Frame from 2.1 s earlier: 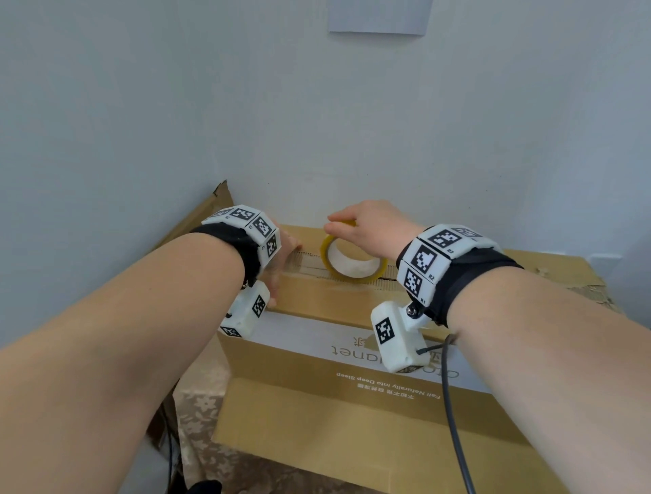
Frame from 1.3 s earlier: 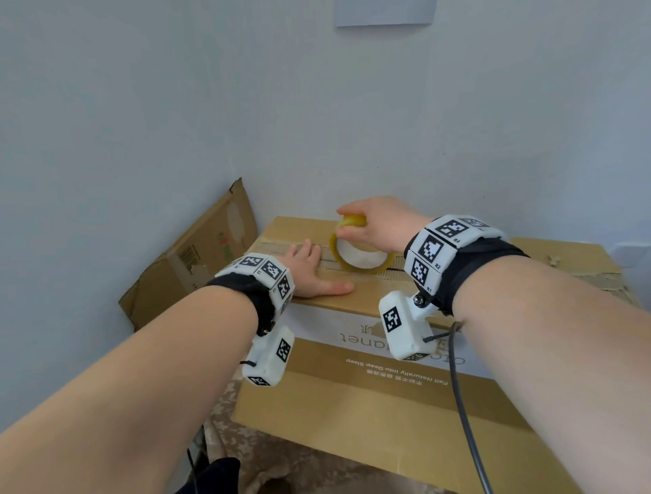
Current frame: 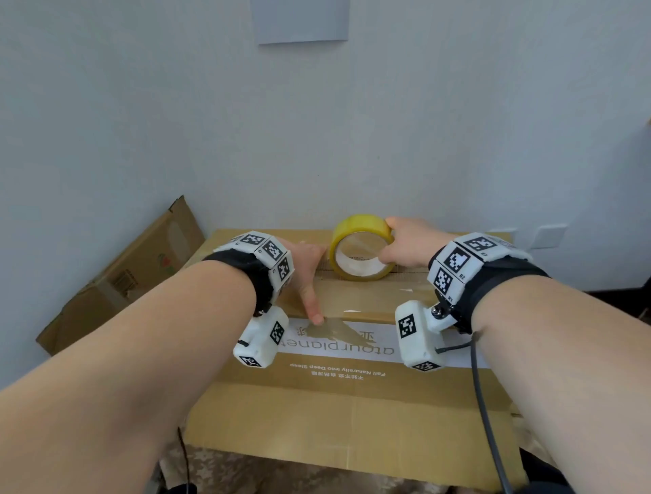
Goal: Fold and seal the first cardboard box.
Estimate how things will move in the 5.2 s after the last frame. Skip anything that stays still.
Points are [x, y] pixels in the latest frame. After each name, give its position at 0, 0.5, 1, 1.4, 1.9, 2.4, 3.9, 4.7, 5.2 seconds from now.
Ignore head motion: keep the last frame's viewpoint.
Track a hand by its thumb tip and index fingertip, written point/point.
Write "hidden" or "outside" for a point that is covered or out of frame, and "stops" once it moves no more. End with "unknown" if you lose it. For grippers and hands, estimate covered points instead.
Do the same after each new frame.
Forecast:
yellow tape roll: [362, 247] [413, 250] [433, 252] [438, 253] [497, 255] [532, 254] [537, 251] [544, 281] [537, 293]
long cardboard box with white stripe: [351, 331] [354, 330] [348, 334] [355, 331] [359, 324] [359, 321] [334, 328] stops
left hand: [320, 325]/[330, 262] [326, 327]/[335, 256] [352, 332]/[363, 265] [396, 325]/[408, 264] [435, 329]/[436, 259] [436, 327]/[437, 256] [435, 330]/[445, 246] [438, 331]/[444, 246] [437, 333]/[450, 251]
right hand: [382, 257]/[386, 245] [434, 248]/[432, 239] [455, 248]/[455, 249] [465, 253]/[459, 253] [525, 253]/[517, 251] [550, 261]/[554, 270] [566, 238]/[546, 233] [576, 261]/[544, 250] [563, 277]/[544, 267]

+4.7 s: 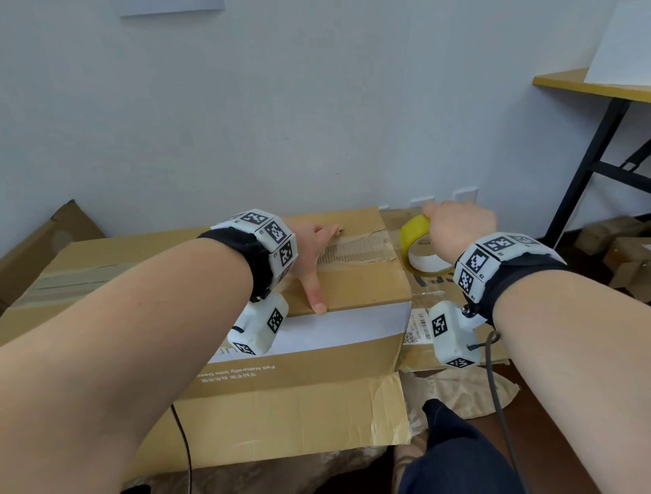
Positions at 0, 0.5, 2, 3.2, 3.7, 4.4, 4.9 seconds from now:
long cardboard box with white stripe: [214, 326] [218, 328] [188, 343] [197, 341] stops
left hand: [324, 310]/[335, 223] [323, 312]/[341, 228] [321, 311]/[296, 251] [240, 304]/[213, 260] [287, 279]/[250, 251] [374, 271]/[369, 237] [312, 279]/[300, 247]
right hand: [451, 223]/[428, 215] [444, 239]/[430, 232] [375, 266]/[376, 270] [356, 262]/[353, 267] [391, 258]/[385, 264] [400, 260]/[392, 211] [386, 258]/[385, 212]

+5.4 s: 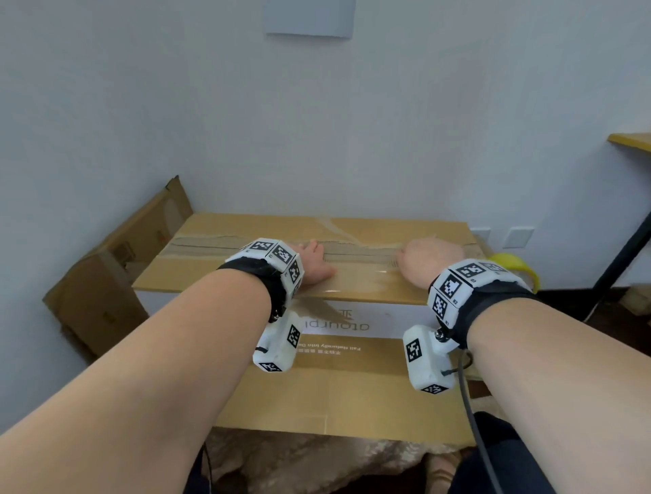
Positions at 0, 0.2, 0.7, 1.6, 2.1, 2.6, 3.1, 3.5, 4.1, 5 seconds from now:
long cardboard box with white stripe: [320, 311] [320, 311] [320, 311] [320, 311] [320, 311] [320, 311] [320, 311] [320, 311] [323, 308] [334, 315]
left hand: [329, 266]/[317, 247] [301, 264]/[286, 245] [233, 257]/[219, 244] [246, 257]/[219, 236] [333, 267]/[308, 239] [422, 278]/[398, 248] [450, 279]/[429, 250] [380, 264]/[363, 239] [216, 258]/[191, 257] [211, 278]/[221, 256]
right hand: [409, 255]/[415, 266] [350, 249]/[363, 262] [322, 244]/[326, 255] [319, 246]/[327, 255] [357, 246]/[362, 255] [446, 254]/[450, 262] [472, 257]/[471, 254] [423, 255]/[442, 269] [309, 307]/[321, 266] [250, 318]/[274, 272]

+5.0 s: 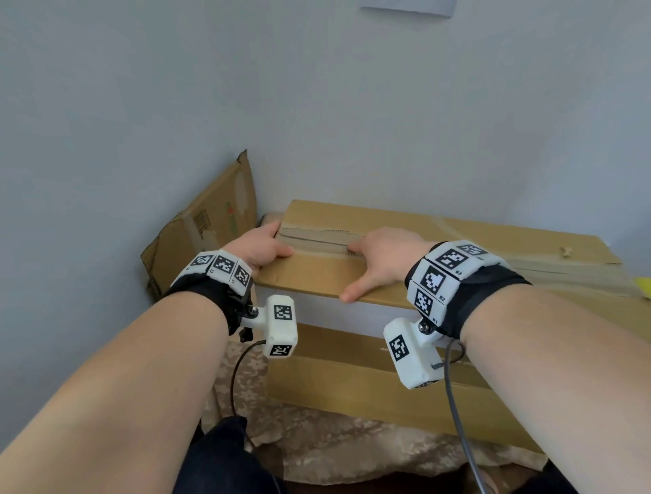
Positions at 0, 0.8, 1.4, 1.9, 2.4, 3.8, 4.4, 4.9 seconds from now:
long cardboard box with white stripe: [427, 311] [426, 296] [472, 289] [482, 282] [474, 267] [357, 257] [374, 269] [374, 269]
small blue box cutter: hidden hidden hidden hidden [605, 338] [460, 342] [449, 308] [442, 309]
left hand: [291, 256]/[300, 235] [305, 233]/[284, 248] [391, 225]/[351, 203] [481, 247]/[445, 224] [496, 271]/[462, 240] [319, 298]/[335, 262] [447, 296]/[433, 295] [452, 308]/[434, 287]
right hand: [337, 302]/[353, 257] [338, 257]/[370, 241] [505, 250]/[525, 269] outside [525, 300]/[526, 298] [411, 283]/[413, 304] [440, 230]/[429, 246] [442, 258]/[423, 273]

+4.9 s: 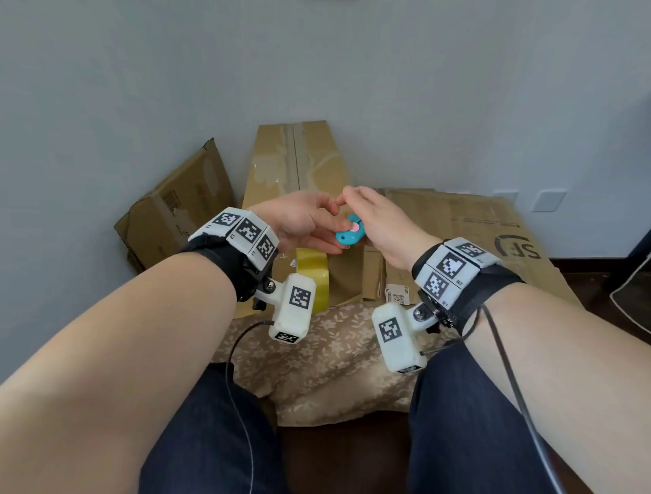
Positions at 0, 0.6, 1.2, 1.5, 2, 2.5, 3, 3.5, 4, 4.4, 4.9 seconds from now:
yellow tape roll: [313, 277] [313, 277] [313, 277] [320, 278] [319, 302] [316, 299] [313, 303] [315, 303] [317, 296] [321, 297] [317, 293]
small blue box cutter: [351, 231] [342, 225] [343, 223] [343, 233] [339, 234] [333, 217] [322, 219] [320, 221] [319, 207] [336, 212] [333, 231]
left hand: [355, 227]/[342, 214] [297, 236]/[293, 253] [302, 244]/[302, 251] [314, 263]/[317, 258] [311, 280]/[313, 280] [312, 272]/[321, 271] [315, 271]/[323, 273] [321, 272]/[323, 273] [316, 275]/[324, 272] [318, 273]/[326, 269] [318, 267]/[324, 267]
right hand: [345, 189]/[336, 205] [333, 232]/[336, 217] [333, 229]/[333, 221] [334, 240]/[335, 227] [334, 235]/[326, 223] [319, 218]/[309, 219] [294, 236]/[313, 225] [296, 248]/[316, 227] [300, 259]/[313, 221] [322, 218]/[318, 213] [331, 235]/[318, 212]

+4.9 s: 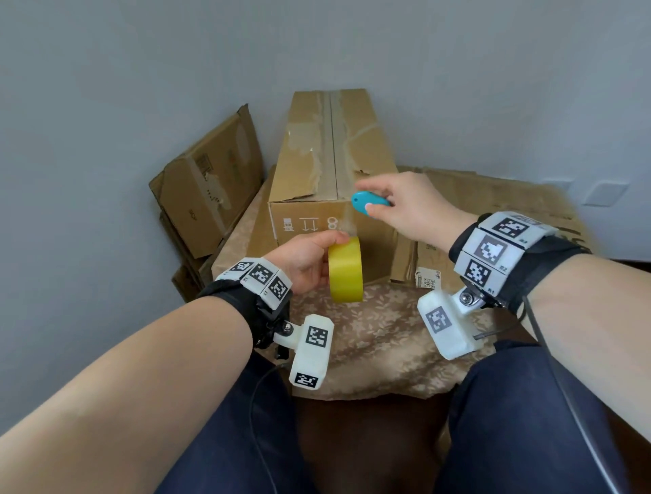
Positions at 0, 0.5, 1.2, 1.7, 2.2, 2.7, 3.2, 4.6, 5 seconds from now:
yellow tape roll: [345, 269] [343, 271] [342, 271] [341, 271] [340, 272] [340, 272] [338, 272] [340, 272] [331, 282]
small blue box cutter: [369, 204] [361, 216] [362, 218] [356, 211] [354, 217] [349, 220] [346, 222] [355, 224] [378, 231]
left hand: [350, 241]/[356, 242] [346, 244]/[354, 245] [347, 245]/[354, 246] [348, 245]/[353, 246] [347, 247]/[353, 245] [346, 247]/[352, 244] [344, 245]/[351, 244] [346, 244]/[351, 243] [340, 256]/[344, 254]
right hand: [367, 208]/[354, 182] [355, 219]/[347, 208] [356, 217]/[348, 210] [353, 212]/[343, 201] [355, 216]/[346, 217] [347, 221]/[354, 225] [345, 221]/[353, 222] [352, 223]/[359, 218] [374, 228]/[380, 227]

